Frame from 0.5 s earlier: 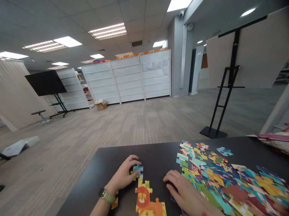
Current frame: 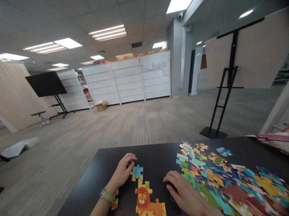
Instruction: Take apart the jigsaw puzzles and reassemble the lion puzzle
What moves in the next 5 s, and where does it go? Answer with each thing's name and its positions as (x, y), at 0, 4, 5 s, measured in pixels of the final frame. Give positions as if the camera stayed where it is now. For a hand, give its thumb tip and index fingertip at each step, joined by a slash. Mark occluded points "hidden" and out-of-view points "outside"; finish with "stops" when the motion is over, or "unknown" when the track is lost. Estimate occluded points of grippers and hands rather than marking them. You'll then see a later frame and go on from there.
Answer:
left hand: (134, 162)/(137, 162) (169, 185)/(172, 186) (208, 175)/(207, 179)
right hand: (169, 184)/(164, 186) outside/(272, 208) (236, 162)/(227, 159)

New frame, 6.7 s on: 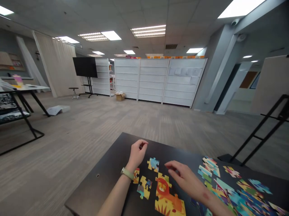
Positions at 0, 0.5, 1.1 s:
partly assembled lion puzzle: (168, 199) (169, 200) (173, 192)
left hand: (146, 144)/(148, 145) (147, 148)/(150, 149) (134, 186)/(141, 176)
right hand: (170, 171)/(165, 170) outside/(170, 196) (187, 201)/(182, 197)

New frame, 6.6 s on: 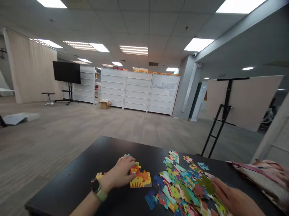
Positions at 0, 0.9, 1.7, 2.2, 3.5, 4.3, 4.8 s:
left hand: (135, 176)/(138, 168) (140, 182)/(142, 163) (139, 169)/(140, 171) stops
right hand: (207, 185)/(204, 183) (145, 168)/(143, 163) (153, 168)/(151, 162) (207, 201)/(200, 186) (194, 173)/(189, 172) (204, 212)/(189, 186) (208, 214)/(195, 189)

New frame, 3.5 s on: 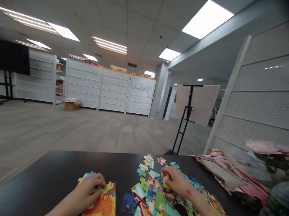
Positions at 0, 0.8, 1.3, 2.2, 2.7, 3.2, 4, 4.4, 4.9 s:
green and teal puzzle piece: hidden hidden hidden (174, 189) (135, 189) (135, 182) (128, 178) (60, 205) outside
lime green puzzle piece: hidden hidden hidden (163, 172) (122, 181) (120, 183) hidden hidden hidden
left hand: (101, 189)/(104, 190) (103, 190)/(105, 191) (103, 189)/(105, 190) (104, 189)/(105, 190) (130, 186)/(130, 176) (128, 179)/(124, 180) (127, 181)/(126, 164) (60, 203)/(50, 197) outside
right hand: (167, 177)/(162, 176) outside/(162, 194) outside/(167, 195) (168, 172)/(167, 179) (133, 175)/(131, 180) (137, 183)/(134, 173) (137, 180)/(132, 174) (130, 192)/(127, 196) unknown

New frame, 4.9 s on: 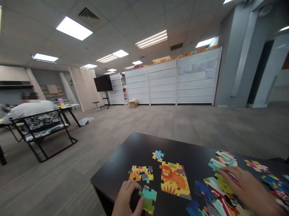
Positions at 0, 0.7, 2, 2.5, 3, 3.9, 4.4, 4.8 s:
yellow puzzle piece with teal and gray corner: (147, 173) (147, 173) (147, 173) (147, 173) (147, 173) (146, 176) (148, 186) (150, 193)
green and teal puzzle piece: (148, 199) (145, 193) (150, 189) (151, 198) (152, 199) (147, 199) (136, 198) (131, 198)
left hand: (143, 199)/(143, 191) (145, 208)/(144, 187) (145, 202)/(147, 191) (151, 206)/(151, 200) (149, 205)/(152, 204) (150, 215)/(149, 184) (138, 202)/(137, 181) (135, 201)/(134, 188)

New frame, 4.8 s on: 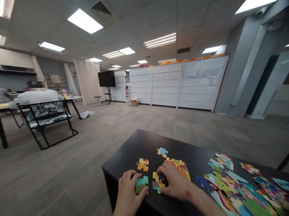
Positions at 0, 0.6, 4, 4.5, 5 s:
yellow puzzle piece with teal and gray corner: (158, 181) (160, 187) hidden hidden (166, 175)
green and teal puzzle piece: (141, 184) (147, 188) hidden hidden (148, 179)
left hand: (145, 186)/(143, 176) (151, 201)/(153, 178) unknown
right hand: (161, 190)/(159, 178) (167, 200)/(161, 192) unknown

